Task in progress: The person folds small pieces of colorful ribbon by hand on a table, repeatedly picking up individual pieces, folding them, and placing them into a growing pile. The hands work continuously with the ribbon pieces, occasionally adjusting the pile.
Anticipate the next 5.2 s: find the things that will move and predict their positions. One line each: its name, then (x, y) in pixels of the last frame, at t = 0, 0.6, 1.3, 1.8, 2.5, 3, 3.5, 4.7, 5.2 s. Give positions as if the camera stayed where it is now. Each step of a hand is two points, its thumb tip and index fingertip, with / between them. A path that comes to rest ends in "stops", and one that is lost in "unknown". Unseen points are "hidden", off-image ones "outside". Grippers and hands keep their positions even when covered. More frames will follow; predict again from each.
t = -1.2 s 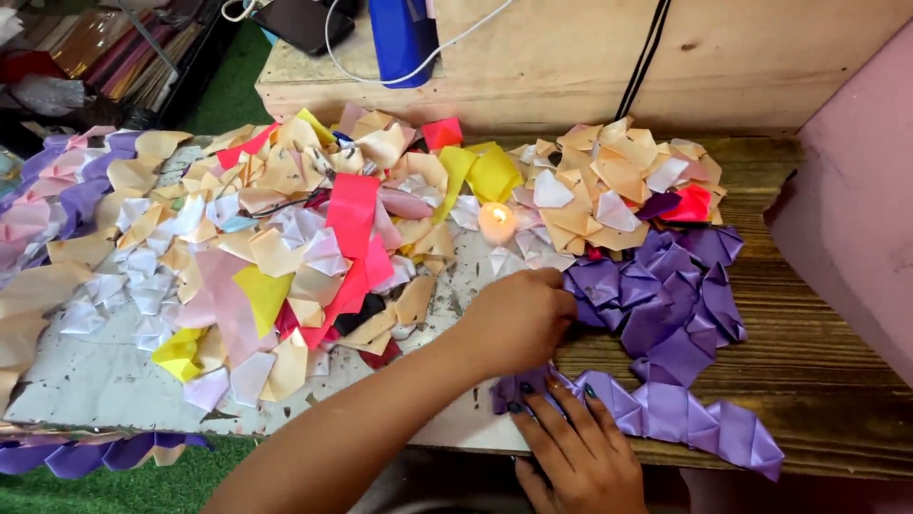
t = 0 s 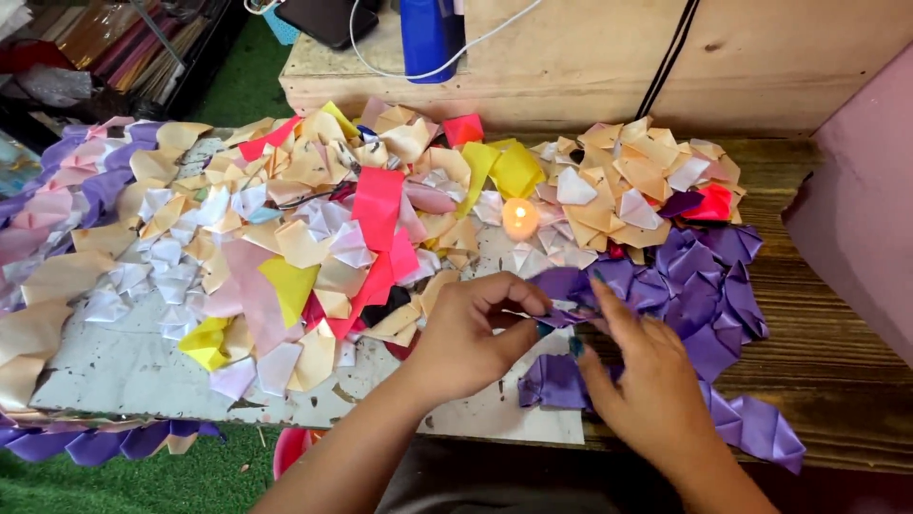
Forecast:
folded purple ribbon piece: (562, 317) (492, 369) (466, 363) (496, 384) (499, 390) (498, 389) (504, 379) hidden hidden
left hand: (532, 324)/(540, 317) (449, 392)/(461, 390) (419, 391)/(424, 391) (453, 397)/(458, 402) (455, 398)/(468, 405) (445, 403)/(465, 399) (526, 441)/(525, 392) (539, 407)/(533, 384) (524, 413)/(520, 370)
right hand: (586, 355)/(592, 289) (579, 397)/(577, 349) (688, 343)/(684, 325) (692, 416)/(698, 377) (526, 476)/(530, 407) (527, 467)/(531, 408) (531, 452)/(551, 398) (565, 392)/(555, 380) unknown

